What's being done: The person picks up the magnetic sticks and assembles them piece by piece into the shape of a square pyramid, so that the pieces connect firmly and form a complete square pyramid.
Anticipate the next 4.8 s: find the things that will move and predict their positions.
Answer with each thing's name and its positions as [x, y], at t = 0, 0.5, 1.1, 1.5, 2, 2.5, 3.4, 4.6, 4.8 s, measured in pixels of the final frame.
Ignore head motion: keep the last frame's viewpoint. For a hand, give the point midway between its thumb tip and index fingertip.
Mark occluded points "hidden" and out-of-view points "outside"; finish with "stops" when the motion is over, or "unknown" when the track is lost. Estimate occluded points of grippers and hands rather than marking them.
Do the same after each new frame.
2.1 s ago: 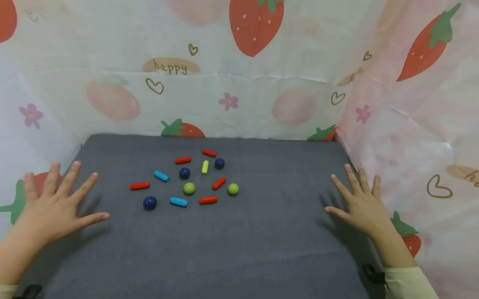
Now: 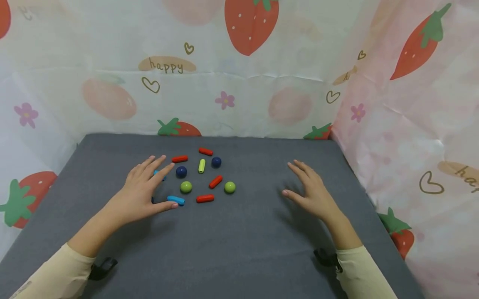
red magnetic stick: [205, 199] [205, 199] [205, 199] [205, 199] [205, 199] [205, 198] [209, 196] [234, 184] [236, 184]
green magnetic ball: [230, 188] [230, 188] [230, 188] [230, 188] [230, 188] [230, 188] [229, 187] [249, 186] [250, 186]
left hand: [177, 183] [194, 186] [206, 190] [208, 192] [208, 194] [208, 197] [211, 195] [234, 184] [236, 184]
right hand: [280, 177] [266, 175] [251, 176] [242, 177] [234, 180] [231, 182] [227, 184] [244, 183] [246, 183]

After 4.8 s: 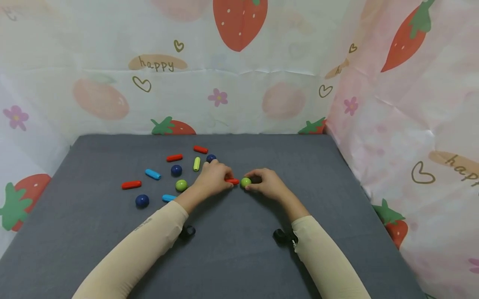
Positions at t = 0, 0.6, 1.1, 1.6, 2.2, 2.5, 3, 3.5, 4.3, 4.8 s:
red magnetic stick: [231, 181] [233, 183] [233, 183] [233, 183] [233, 183] [233, 183] [236, 187] stops
green magnetic ball: [181, 185] [181, 185] [181, 185] [181, 185] [181, 185] [181, 185] [182, 185] [183, 184] [211, 186] [221, 188]
left hand: [231, 181] [233, 182] [233, 182] [220, 174] [192, 174] [186, 177] [185, 182] [186, 182] [212, 183] [222, 186]

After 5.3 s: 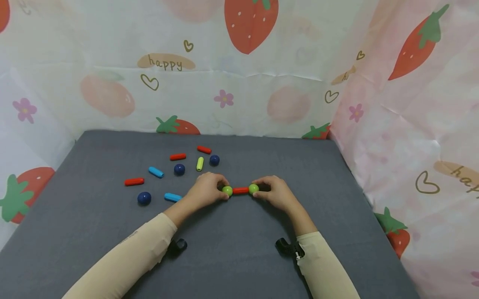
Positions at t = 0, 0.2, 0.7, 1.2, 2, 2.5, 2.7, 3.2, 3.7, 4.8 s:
green magnetic ball: [254, 189] [253, 190] [253, 189] [253, 193] [254, 198] [253, 199] [253, 199] [254, 198] [252, 200] [250, 203]
green magnetic ball: [227, 191] [227, 191] [227, 191] [227, 191] [227, 190] [231, 185] [233, 182] [237, 179] [239, 179] [241, 180]
left hand: [228, 189] [228, 189] [228, 189] [228, 189] [226, 187] [214, 179] [213, 179] [214, 179] [214, 180] [220, 178]
right hand: [249, 186] [249, 186] [243, 183] [235, 189] [234, 191] [235, 188] [236, 186] [241, 184] stops

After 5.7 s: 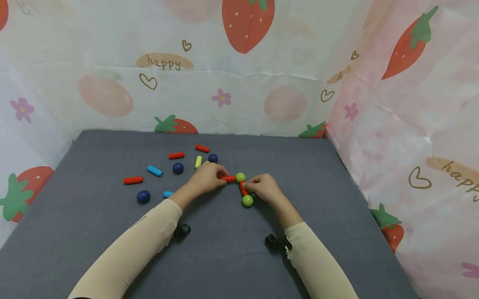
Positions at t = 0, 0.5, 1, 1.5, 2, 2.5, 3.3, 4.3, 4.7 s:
left hand: [226, 178] [226, 178] [226, 178] [227, 178] [226, 178] [227, 178] [216, 173] [183, 162] [182, 164]
right hand: [241, 184] [242, 185] [242, 186] [242, 184] [240, 173] stops

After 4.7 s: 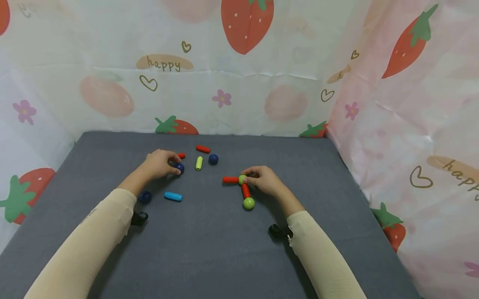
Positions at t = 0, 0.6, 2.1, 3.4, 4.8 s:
red magnetic stick: [245, 191] [245, 191] [247, 191] [244, 197] [234, 209]
green magnetic ball: [249, 203] [249, 203] [248, 203] [242, 209] [222, 216]
green magnetic ball: [243, 179] [243, 179] [244, 180] [246, 185] [244, 200]
red magnetic stick: [231, 180] [231, 180] [231, 181] [231, 184] [233, 191]
dark blue magnetic ball: [178, 169] [182, 169] [218, 182] [219, 181] [226, 182]
left hand: [183, 165] [186, 167] [219, 180] [220, 179] [222, 177]
right hand: [239, 175] [239, 175] [240, 175] [230, 181] [231, 187]

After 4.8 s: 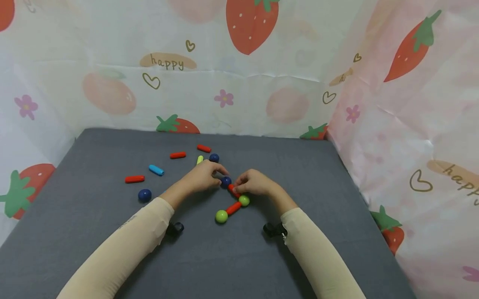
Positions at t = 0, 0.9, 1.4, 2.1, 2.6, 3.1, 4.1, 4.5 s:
green magnetic ball: [222, 216] [218, 204] stops
dark blue magnetic ball: [226, 182] [237, 177] stops
yellow-green magnetic stick: [200, 160] [200, 160] [200, 161] [200, 161] [201, 163] [205, 167] [226, 177] [226, 178]
left hand: [223, 177] [199, 163] [201, 161] [203, 162] [201, 163] [206, 167] [225, 177] [225, 178]

